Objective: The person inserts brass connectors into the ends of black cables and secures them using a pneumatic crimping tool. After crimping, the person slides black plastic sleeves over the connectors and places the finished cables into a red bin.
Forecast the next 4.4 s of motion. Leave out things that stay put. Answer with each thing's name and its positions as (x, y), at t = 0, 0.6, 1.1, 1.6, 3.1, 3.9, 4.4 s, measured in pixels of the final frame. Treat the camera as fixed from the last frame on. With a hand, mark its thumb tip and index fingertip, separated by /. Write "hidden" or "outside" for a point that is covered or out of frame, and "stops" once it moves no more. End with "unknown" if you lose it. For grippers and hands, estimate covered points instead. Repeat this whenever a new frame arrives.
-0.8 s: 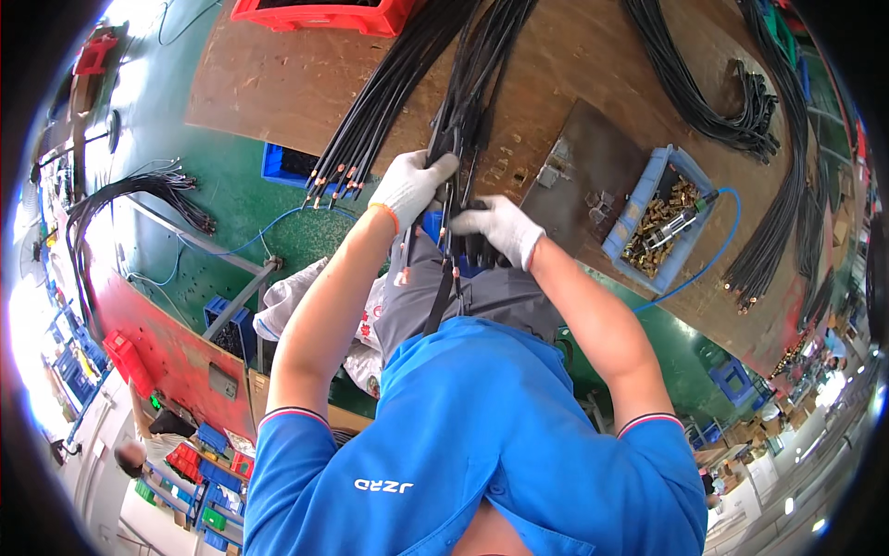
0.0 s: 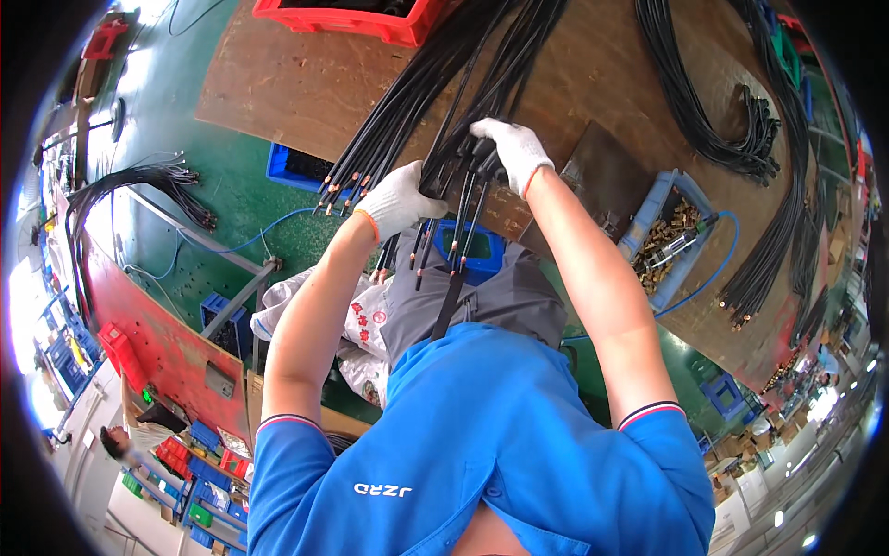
handful of black plastic sleeves: (493, 163) (495, 202) (481, 223) (485, 265) (502, 173) (507, 197) (510, 245)
left hand: (444, 207)/(437, 188) (458, 179)/(454, 184) (450, 169)/(457, 179) (472, 188)/(467, 193) (444, 165)/(450, 183) (469, 187)/(462, 188) (467, 182)/(465, 190)
right hand: (476, 127)/(476, 136) (481, 172)/(478, 165) (458, 204)/(455, 199) (473, 283)/(475, 266) (472, 137)/(476, 139) (488, 189)/(501, 148) (490, 239)/(495, 227)

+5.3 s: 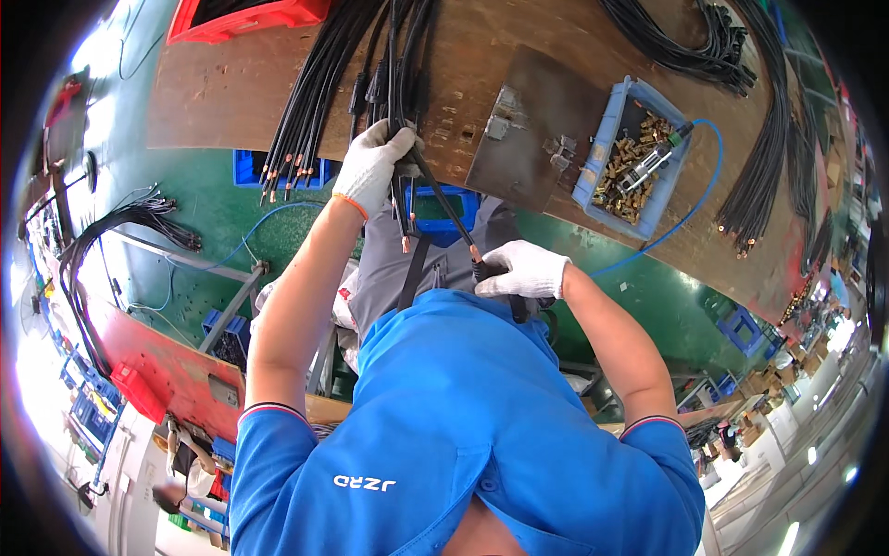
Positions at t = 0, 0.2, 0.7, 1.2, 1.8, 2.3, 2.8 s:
handful of black plastic sleeves: (504, 284) (504, 285) (505, 281) (465, 225) (433, 128) (454, 127) (485, 245)
left hand: (410, 131)/(414, 132) (409, 131)/(413, 134) (417, 131)/(420, 135) (434, 140)/(434, 148) (406, 128)/(410, 138) (410, 141)/(415, 151) (409, 117)/(422, 123)
right hand: (481, 292)/(494, 284) (480, 292)/(491, 285) (475, 281)/(493, 279) (430, 214)/(439, 217) (418, 87)/(432, 104) (426, 133)/(428, 125) (471, 263)/(463, 235)

